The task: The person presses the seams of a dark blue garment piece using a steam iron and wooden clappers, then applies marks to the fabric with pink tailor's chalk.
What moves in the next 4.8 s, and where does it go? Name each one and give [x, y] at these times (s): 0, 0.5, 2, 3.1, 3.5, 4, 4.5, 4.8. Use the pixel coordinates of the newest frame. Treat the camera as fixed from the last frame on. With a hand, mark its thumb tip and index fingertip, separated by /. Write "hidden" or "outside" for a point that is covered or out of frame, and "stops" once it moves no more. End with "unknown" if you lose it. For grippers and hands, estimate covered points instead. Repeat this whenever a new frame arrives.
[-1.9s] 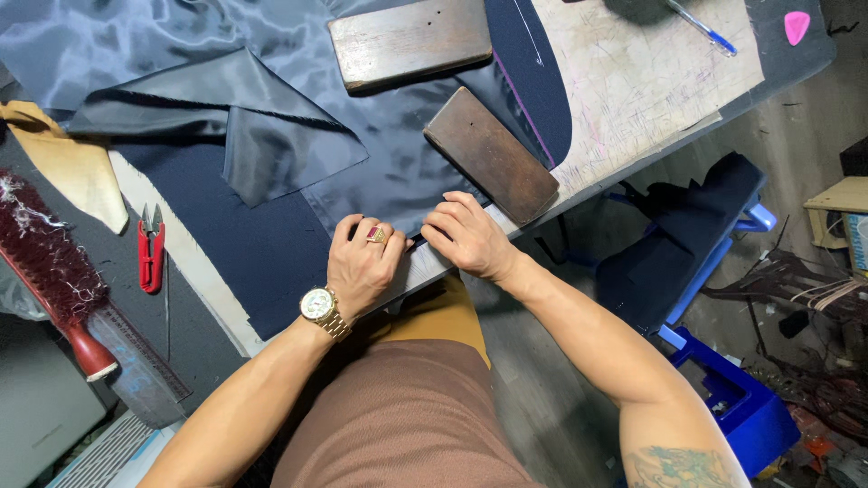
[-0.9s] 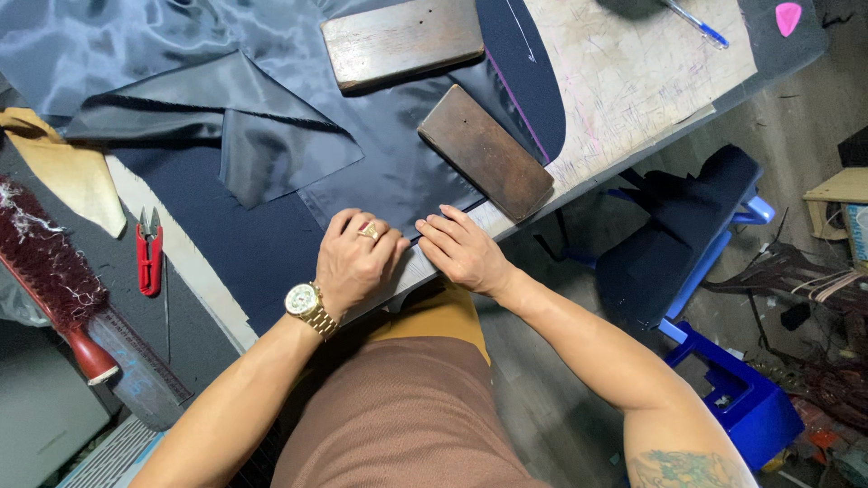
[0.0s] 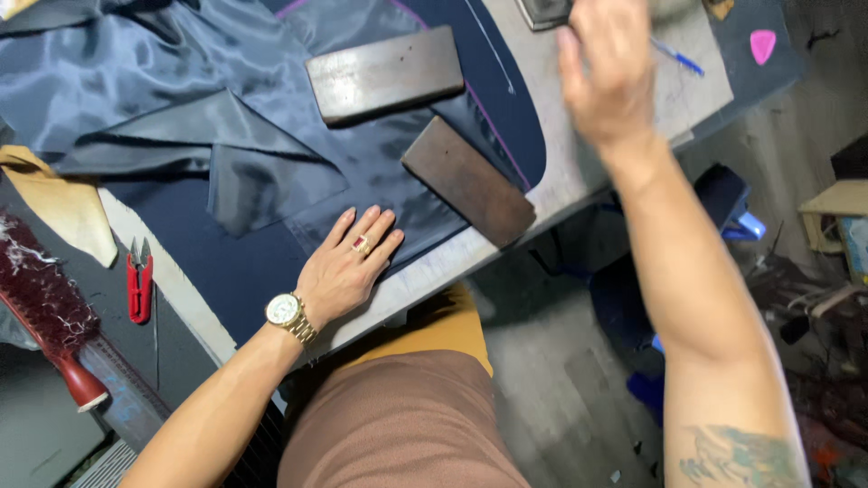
steam iron: [545, 11] outside [458, 349] [538, 327] [607, 115] [595, 125] stops
left hand: [378, 258]/[399, 234] [377, 257]/[399, 231] [358, 267]/[369, 245] [344, 270]/[358, 254] [290, 287]/[300, 279] [329, 300]/[334, 294] [352, 287]/[345, 287] [365, 284]/[355, 283]
right hand: [559, 39]/[567, 7] outside [439, 349]/[465, 334] [551, 292]/[576, 302] [635, 33]/[634, 82] [579, 129]/[595, 107] [384, 282]/[384, 277] [389, 278]/[387, 273]

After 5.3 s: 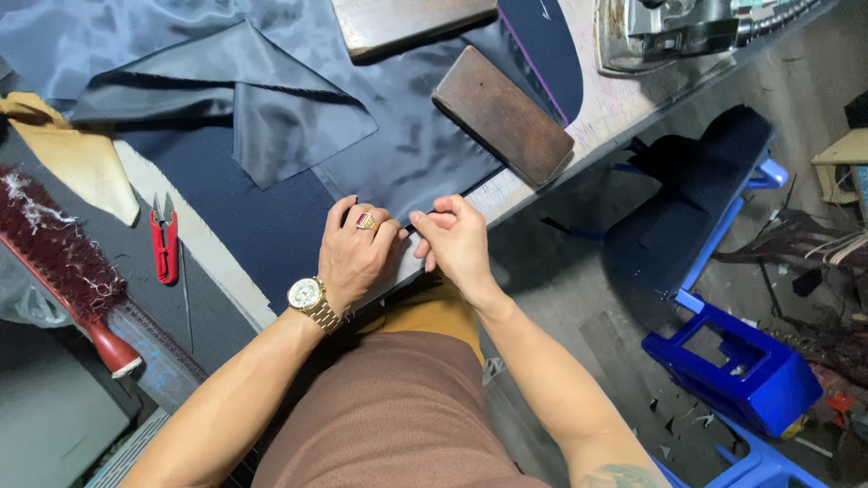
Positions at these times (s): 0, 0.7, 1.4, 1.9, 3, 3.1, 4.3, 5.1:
steam iron: [665, 27] [665, 27] [665, 27] [665, 27] [691, 18] [694, 61] [468, 255] [497, 232]
left hand: [404, 228]/[394, 230] [401, 224]/[391, 227] [408, 227]/[395, 226] [407, 222]/[418, 201] [402, 221]/[415, 199] [402, 220]/[414, 199] [385, 225]/[397, 200] [373, 242]/[395, 231]
right hand: [416, 215]/[433, 211] [415, 223]/[412, 219] [412, 229]/[411, 225] [481, 191]/[478, 185] outside outside/[747, 36] [447, 276]/[478, 259] [470, 257]/[499, 247]

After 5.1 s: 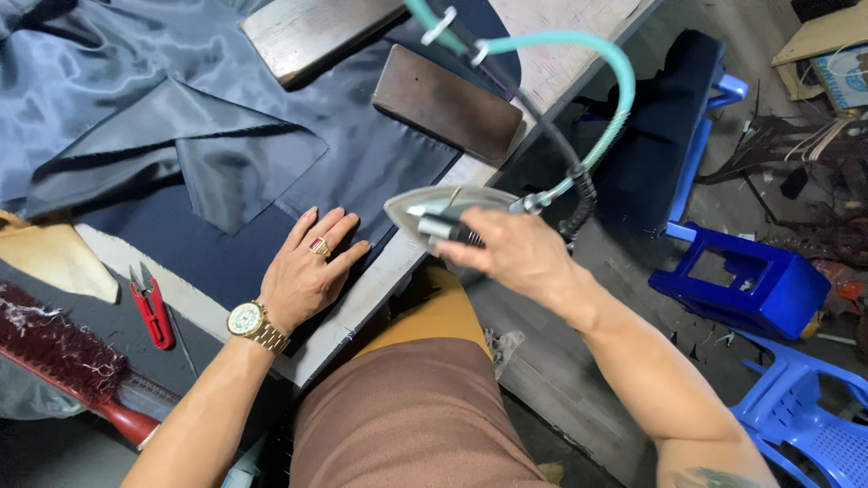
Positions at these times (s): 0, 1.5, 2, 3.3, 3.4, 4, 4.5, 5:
steam iron: [458, 222] [425, 260] [449, 259] outside outside outside stops
dark brown wooden clapper: [448, 106] [448, 106] [448, 106] [448, 106] [448, 106] [448, 106] [505, 68] [576, 28]
left hand: [349, 259]/[367, 244] [391, 201]/[394, 188] [385, 178]/[407, 192] [430, 244]/[408, 232] [432, 257]/[426, 246] [405, 244]/[387, 229] [428, 186]/[429, 171] [430, 174]/[433, 161]
right hand: [441, 252]/[468, 235] [407, 293]/[443, 274] [446, 283]/[461, 270] outside outside [495, 24]/[502, 4] [530, 112]/[516, 63] [537, 107]/[534, 94]

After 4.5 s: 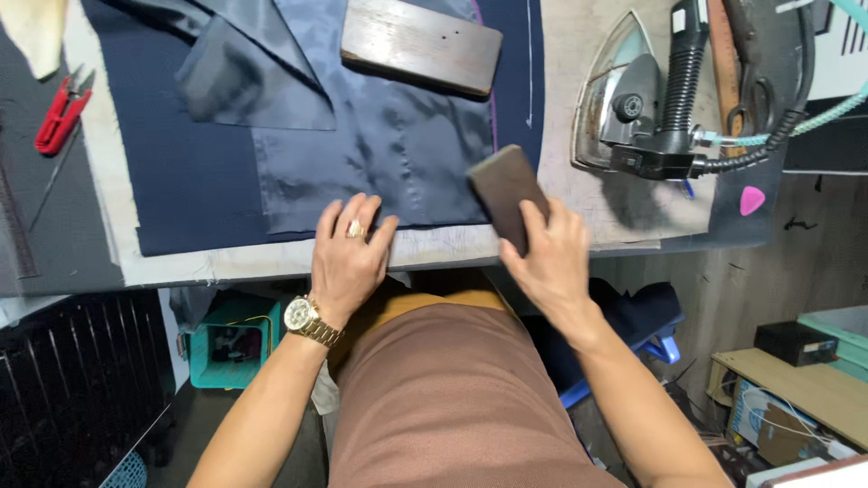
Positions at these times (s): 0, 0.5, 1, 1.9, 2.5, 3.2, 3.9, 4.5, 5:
dark brown wooden clapper: [513, 199] [578, 220] stops
left hand: [381, 228]/[391, 218] [390, 221]/[400, 214] [386, 240]/[386, 214] [412, 244]/[412, 215] [413, 249]/[411, 223] [413, 249]/[409, 220] [401, 248]/[401, 224] [412, 253]/[411, 224] [414, 253]/[413, 228]
right hand: [505, 245]/[524, 203] [509, 247]/[514, 236] [421, 265]/[423, 250] [422, 261]/[424, 246] [419, 262]/[422, 249] [418, 261]/[422, 245] [434, 268]/[436, 257] [422, 261]/[425, 249] [419, 91]/[422, 37]

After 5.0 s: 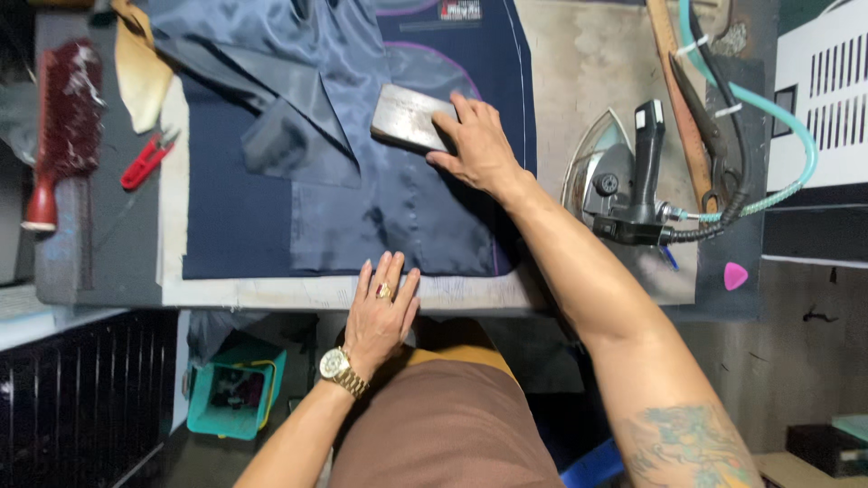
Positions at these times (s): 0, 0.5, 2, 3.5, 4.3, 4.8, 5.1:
glossy wooden clapper: [423, 122] [556, 51] [560, 59] stops
dark blue garment piece with satin lining: [353, 122] [353, 122] [353, 122] [353, 122] [335, 96] [361, 110] [361, 110]
left hand: [416, 294]/[416, 270] [404, 157]/[418, 133] [391, 266]/[402, 245] [316, 197]/[307, 166] [232, 124]/[228, 101] [252, 152]/[257, 137] [288, 134]/[294, 121]
right hand: [431, 160]/[436, 119] [510, 90]/[516, 76] [398, 294]/[403, 281] [517, 295]/[531, 283] [334, 163]/[340, 122] [337, 157]/[335, 154] [451, 216]/[450, 214]

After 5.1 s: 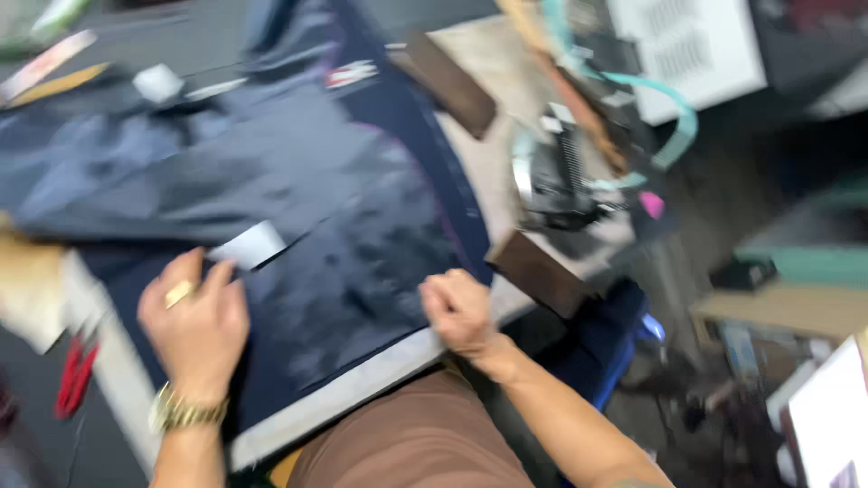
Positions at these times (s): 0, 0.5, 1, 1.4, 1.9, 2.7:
pink tailor's chalk: [651, 203] [650, 195] [632, 240] [289, 352] [213, 301] [217, 276]
dark blue garment piece with satin lining: [278, 217] [278, 217] [278, 217] [278, 217] [268, 203] [267, 202]
left hand: [226, 283]/[227, 268] [233, 288]/[243, 270] [337, 357]/[340, 343] [285, 353]/[279, 342] [219, 307]/[190, 294] [217, 277]/[201, 263]
right hand: [429, 284]/[429, 283] [650, 192]/[667, 186] [635, 235]/[639, 240] [281, 327]/[275, 324] [237, 275]/[237, 269] [234, 268]/[239, 268]

